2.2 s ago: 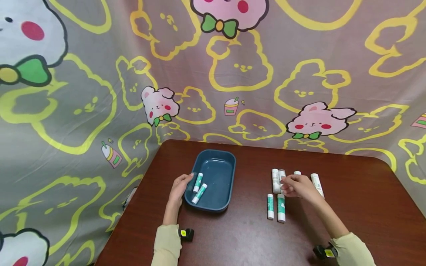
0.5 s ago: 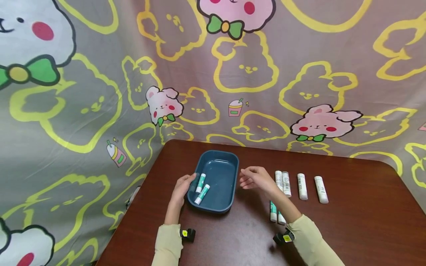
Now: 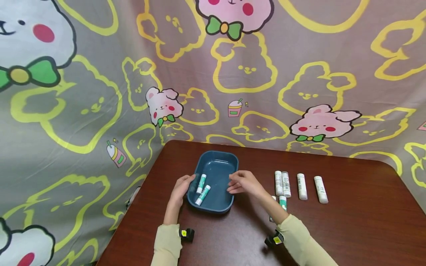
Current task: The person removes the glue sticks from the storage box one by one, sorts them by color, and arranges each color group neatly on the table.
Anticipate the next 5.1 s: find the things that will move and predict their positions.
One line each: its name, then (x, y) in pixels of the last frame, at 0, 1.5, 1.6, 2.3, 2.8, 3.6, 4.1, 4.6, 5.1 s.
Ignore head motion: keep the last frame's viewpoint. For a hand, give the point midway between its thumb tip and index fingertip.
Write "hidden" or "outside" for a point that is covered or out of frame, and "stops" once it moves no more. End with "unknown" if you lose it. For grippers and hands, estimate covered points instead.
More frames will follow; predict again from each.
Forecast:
green and white glue stick: (203, 195) (203, 195) (202, 195) (201, 194) (200, 195) (207, 187) (214, 184) (220, 182) (222, 182)
right hand: (228, 178) (205, 190) (205, 190) (200, 193) (198, 195) (205, 185) (212, 182) (218, 179) (221, 179)

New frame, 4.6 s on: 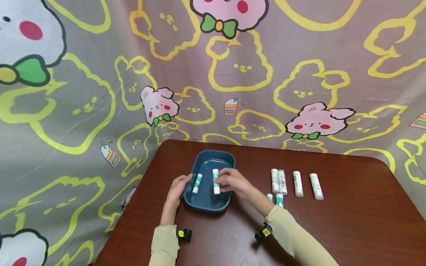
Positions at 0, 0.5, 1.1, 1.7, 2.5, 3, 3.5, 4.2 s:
green and white glue stick: (216, 181) (219, 181) (226, 181) (238, 181) (266, 185) (282, 192) (292, 202) (297, 209)
right hand: (215, 178) (218, 178) (225, 178) (237, 179) (266, 182) (282, 189) (292, 200) (298, 207)

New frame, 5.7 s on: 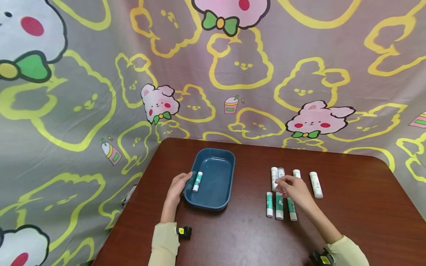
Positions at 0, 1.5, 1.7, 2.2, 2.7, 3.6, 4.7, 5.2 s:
right hand: (276, 182) (221, 171) (216, 171) (211, 173) (205, 174) (199, 174) (197, 178) (192, 184)

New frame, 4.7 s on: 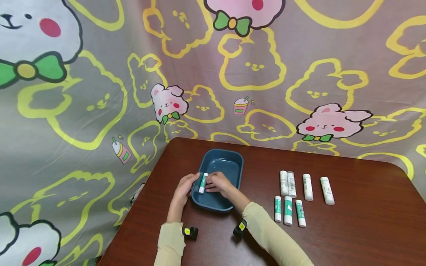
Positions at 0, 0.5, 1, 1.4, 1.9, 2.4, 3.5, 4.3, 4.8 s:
green and white glue stick: (203, 183) (201, 188) (206, 185) (212, 186) (226, 182) (241, 179) (265, 185) (279, 187) (292, 190)
right hand: (205, 179) (200, 185) (205, 181) (210, 180) (225, 176) (240, 173) (264, 178) (278, 180) (291, 183)

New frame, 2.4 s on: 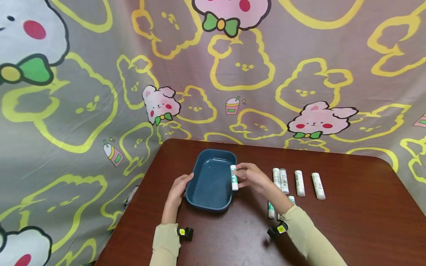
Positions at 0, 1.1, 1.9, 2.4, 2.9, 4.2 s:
green and white glue stick: (234, 177) (258, 183) (271, 184) (284, 187) (293, 190) (310, 209)
right hand: (233, 172) (257, 176) (270, 178) (283, 180) (293, 184) (312, 203)

